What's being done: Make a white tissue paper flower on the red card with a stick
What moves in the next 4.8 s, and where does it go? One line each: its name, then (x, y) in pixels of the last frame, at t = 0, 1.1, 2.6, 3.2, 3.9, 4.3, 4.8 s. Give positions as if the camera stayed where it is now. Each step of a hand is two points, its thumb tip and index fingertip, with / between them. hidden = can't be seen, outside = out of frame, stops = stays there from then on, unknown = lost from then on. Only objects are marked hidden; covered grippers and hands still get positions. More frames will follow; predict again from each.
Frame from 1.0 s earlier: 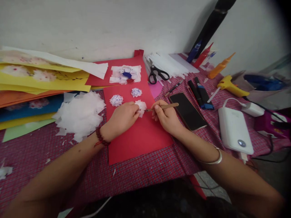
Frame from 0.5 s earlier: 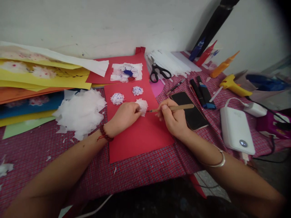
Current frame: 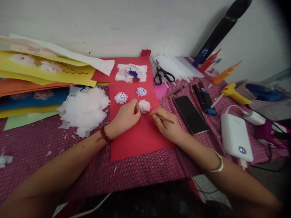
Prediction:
thin wooden brush stick: (162, 118) (172, 110) (178, 113) (176, 119) (161, 113) (166, 111) (164, 115)
left hand: (136, 111)/(138, 111) (135, 110)/(136, 110) (82, 177)/(89, 165) (59, 180)/(65, 178) (59, 182)/(68, 179) (64, 174)/(68, 174) (130, 158)/(134, 148)
right hand: (154, 116)/(150, 118) (164, 106)/(161, 112) (177, 106)/(172, 109) (173, 113)/(170, 116) (155, 111)/(155, 112) (162, 108)/(161, 109) (159, 112)/(156, 113)

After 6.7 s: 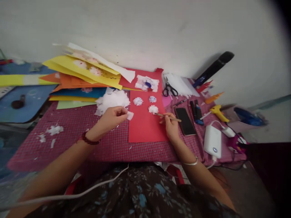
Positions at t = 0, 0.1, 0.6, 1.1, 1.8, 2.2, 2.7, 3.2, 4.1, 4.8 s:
thin wooden brush stick: (169, 117) (169, 117) (169, 117) (166, 119) (159, 122) (158, 122) (164, 121) (173, 118) (170, 118) (155, 115)
small white tissue piece: (130, 115) (142, 115) (152, 112) (153, 111) hidden hidden hidden hidden hidden hidden
small white tissue piece: hidden hidden hidden hidden hidden hidden hidden hidden (101, 112) (145, 116)
left hand: (128, 116)/(127, 116) (141, 114)/(140, 115) (150, 112)/(150, 113) (149, 111)/(151, 112) (147, 105)/(147, 107) (151, 113)/(150, 115) (141, 99)/(142, 108) (158, 127)/(148, 130) (99, 116)/(99, 116) (144, 117)/(144, 119)
right hand: (165, 115)/(163, 116) (166, 115)/(163, 115) (166, 114)/(163, 115) (163, 117)/(160, 117) (156, 120)/(152, 120) (156, 121)/(152, 120) (161, 120)/(158, 120) (171, 114)/(168, 118) (169, 114)/(166, 117) (150, 115)/(151, 115)

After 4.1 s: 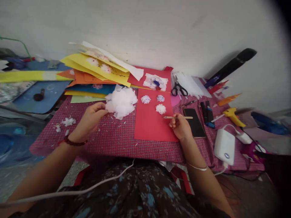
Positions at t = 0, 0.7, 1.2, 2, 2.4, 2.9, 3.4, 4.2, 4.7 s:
thin wooden brush stick: (178, 117) (163, 113) (162, 114) (179, 109) (177, 109) (182, 108) (182, 107) (183, 105) (180, 108)
small white tissue piece: (110, 107) (152, 113) (155, 118) (147, 111) (147, 114) (147, 115) (148, 116) (153, 107) (154, 112)
left hand: (107, 111)/(108, 111) (151, 115)/(151, 116) (155, 116)/(153, 115) (145, 110)/(144, 110) (148, 113)/(144, 113) (148, 114)/(146, 114) (148, 114)/(148, 115) (153, 106)/(152, 105) (153, 109)/(153, 110)
right hand: (177, 113)/(174, 116) (157, 112)/(158, 113) (155, 115)/(158, 115) (176, 104)/(171, 110) (175, 105)/(171, 110) (181, 102)/(175, 109) (181, 102)/(176, 106) (188, 101)/(177, 103) (179, 103)/(173, 108)

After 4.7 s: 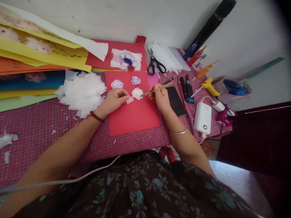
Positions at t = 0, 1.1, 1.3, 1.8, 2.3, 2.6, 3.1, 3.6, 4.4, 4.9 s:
small white tissue piece: (130, 100) (128, 98) (129, 99) (131, 101) (131, 103) (130, 102) (129, 101) (130, 102) (136, 103) (137, 99)
left hand: (128, 97)/(128, 98) (128, 97)/(127, 97) (128, 97)/(127, 97) (130, 99)/(129, 100) (129, 101)/(130, 102) (128, 99)/(129, 100) (130, 100)/(129, 101) (130, 101)/(132, 103) (136, 102)/(136, 104) (134, 101)/(135, 101)
right hand: (155, 84)/(150, 92) (152, 84)/(148, 94) (151, 83)/(149, 92) (150, 84)/(147, 93) (148, 85)/(147, 92) (150, 84)/(148, 93) (151, 84)/(150, 92) (149, 86)/(146, 93) (160, 81)/(154, 89) (150, 86)/(149, 91)

